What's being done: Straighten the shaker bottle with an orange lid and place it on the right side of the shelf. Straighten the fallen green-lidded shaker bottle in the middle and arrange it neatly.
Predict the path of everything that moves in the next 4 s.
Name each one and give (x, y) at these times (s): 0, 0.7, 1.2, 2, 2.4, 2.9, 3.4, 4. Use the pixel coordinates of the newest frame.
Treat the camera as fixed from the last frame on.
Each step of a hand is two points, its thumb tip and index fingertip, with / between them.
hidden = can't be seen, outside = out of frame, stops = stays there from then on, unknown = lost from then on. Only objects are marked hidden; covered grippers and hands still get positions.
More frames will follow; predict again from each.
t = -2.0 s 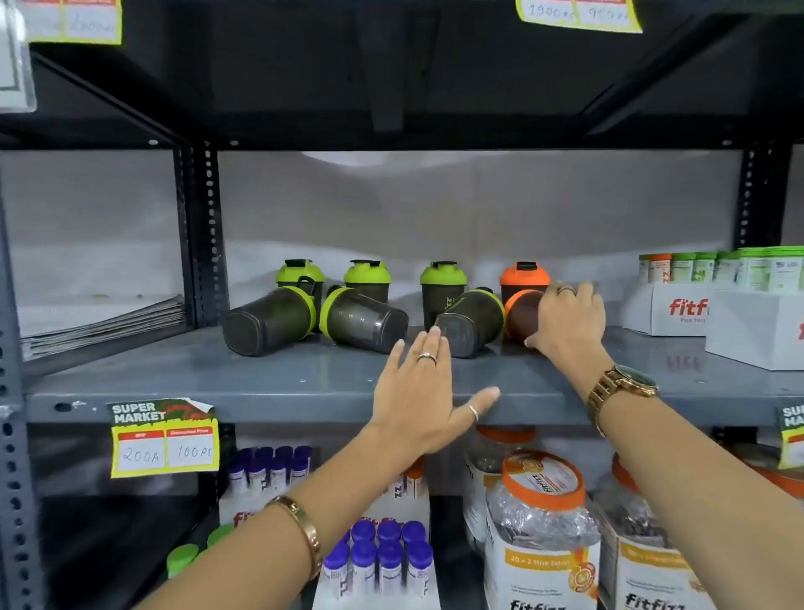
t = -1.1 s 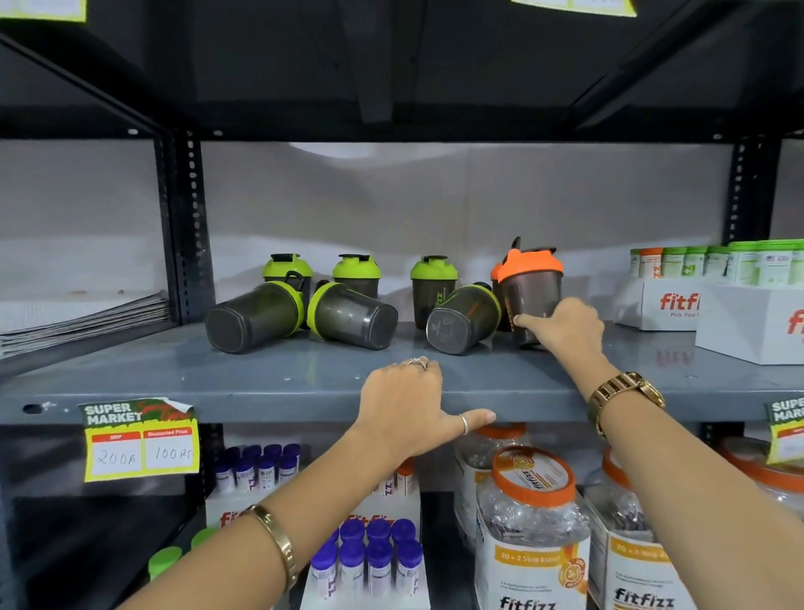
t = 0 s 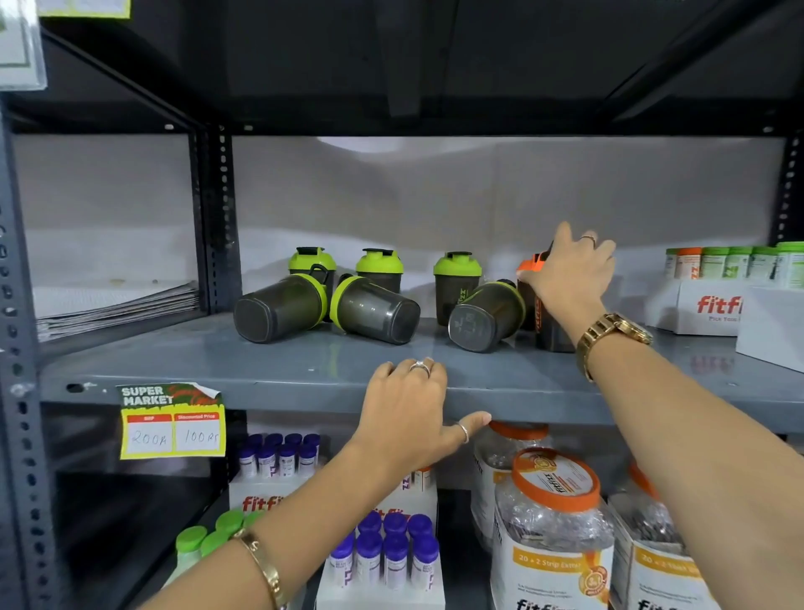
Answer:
green-lidded shaker bottle: (486, 316) (486, 316) (486, 316) (472, 316) (477, 281) (468, 298) (463, 297) (450, 298)
left hand: (492, 411)/(438, 368) (501, 413)/(443, 380) (501, 409)/(441, 385) (460, 403)/(413, 383) stops
right hand: (530, 269)/(566, 239) (561, 284)/(551, 254) (565, 278)/(556, 238) (449, 292)/(476, 306) (463, 303)/(478, 291) (445, 309)/(503, 289) (451, 228)/(489, 229) (460, 250)/(449, 250)

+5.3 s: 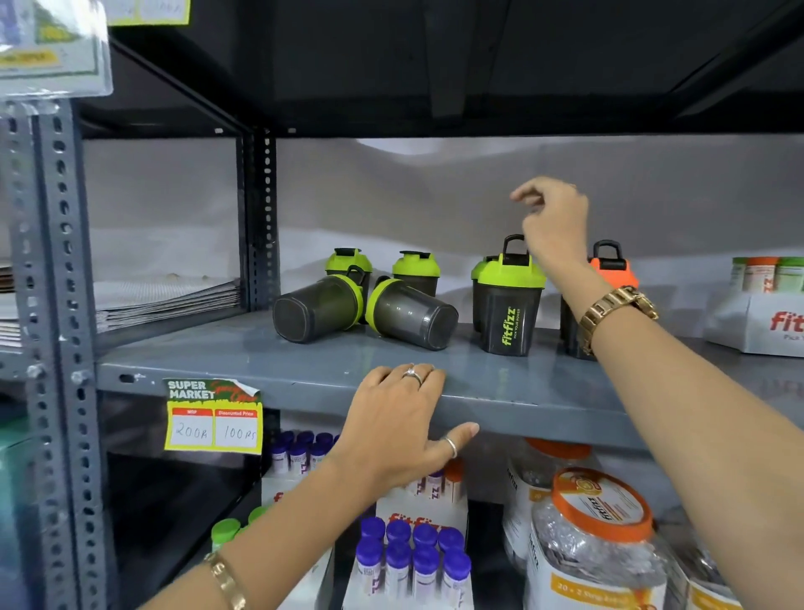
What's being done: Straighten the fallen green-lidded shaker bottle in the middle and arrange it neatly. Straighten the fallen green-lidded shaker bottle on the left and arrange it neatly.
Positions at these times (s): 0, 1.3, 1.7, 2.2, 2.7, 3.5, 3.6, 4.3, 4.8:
green-lidded shaker bottle: (410, 313) (414, 291) (411, 297) (408, 298) (409, 298) stops
green-lidded shaker bottle: (318, 308) (318, 308) (318, 308) (318, 308) (318, 308) (318, 308) (318, 308) (318, 308) (257, 303)
left hand: (476, 420)/(434, 391) (407, 416)/(379, 363) (405, 416)/(383, 356) (411, 416)/(377, 370) (406, 415)/(380, 362) (408, 416)/(381, 355) (404, 416)/(372, 356) (279, 388)/(258, 347) (264, 390)/(243, 349)
right hand: (552, 222)/(516, 196) (394, 303)/(424, 291) (386, 309)/(441, 281) (373, 250)/(430, 230) (388, 269)/(422, 246) (412, 244)/(445, 221) (432, 223)/(460, 209) (319, 260)/(321, 265) (255, 276)/(283, 288)

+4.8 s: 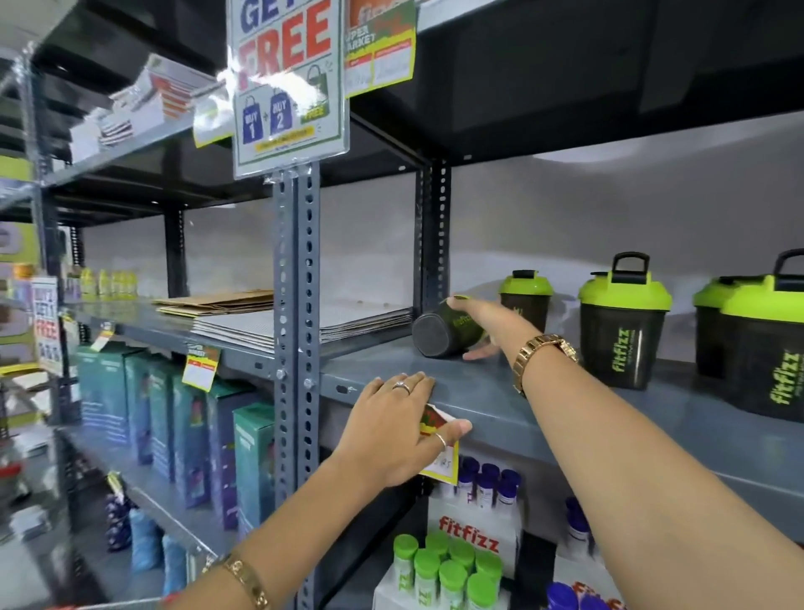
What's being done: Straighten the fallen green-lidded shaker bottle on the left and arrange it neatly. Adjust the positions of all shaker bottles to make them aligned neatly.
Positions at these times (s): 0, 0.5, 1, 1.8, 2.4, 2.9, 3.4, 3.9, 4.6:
green-lidded shaker bottle: (448, 328) (448, 329) (488, 305) (492, 314) stops
left hand: (467, 423)/(436, 373) (466, 422)/(438, 371) (473, 423)/(438, 371) (483, 427)/(450, 371) (483, 432)/(458, 375) (486, 431)/(458, 375) (487, 422)/(457, 386) (501, 341)/(466, 316) (509, 340)/(469, 322)
right hand: (444, 301)/(465, 312) (436, 308)/(457, 318) (449, 316)/(501, 302) (509, 248)/(527, 223) (499, 281)/(491, 263) (468, 272)/(488, 264) (477, 250)/(494, 222) (604, 264)/(709, 228) (593, 361)/(621, 355)

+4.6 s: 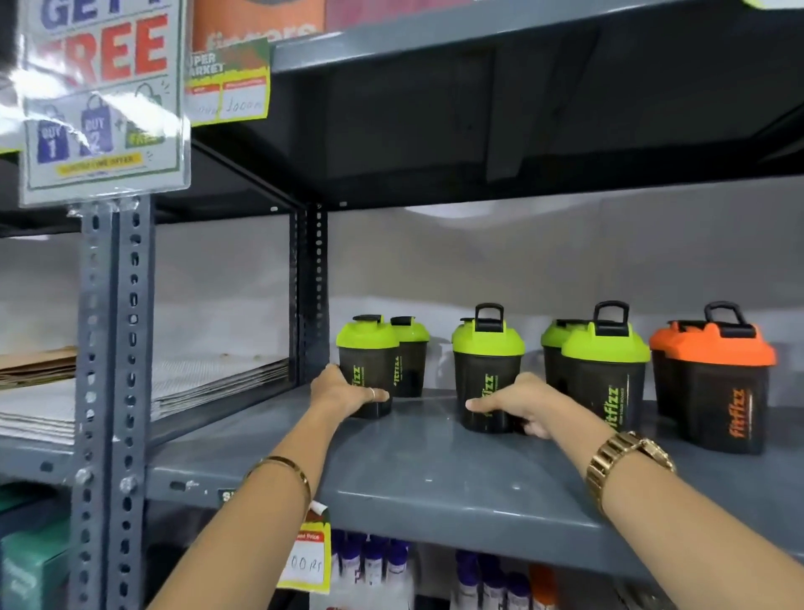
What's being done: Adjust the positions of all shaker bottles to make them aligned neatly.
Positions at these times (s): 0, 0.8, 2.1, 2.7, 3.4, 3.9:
orange-lidded shaker bottle: (721, 385) (721, 385) (721, 385) (748, 388) (765, 392) (776, 393)
green-lidded shaker bottle: (604, 375) (604, 375) (604, 375) (609, 383) (618, 384) (616, 384)
left hand: (388, 393)/(347, 376) (391, 396)/(344, 380) (576, 387)/(528, 341) (653, 409)/(573, 388) (665, 409)/(581, 386) (661, 409)/(579, 388)
right hand: (466, 409)/(489, 398) (458, 404)/(487, 400) (703, 411)/(697, 387) (706, 408)/(753, 409) (700, 411)/(754, 407) (714, 412)/(773, 409)

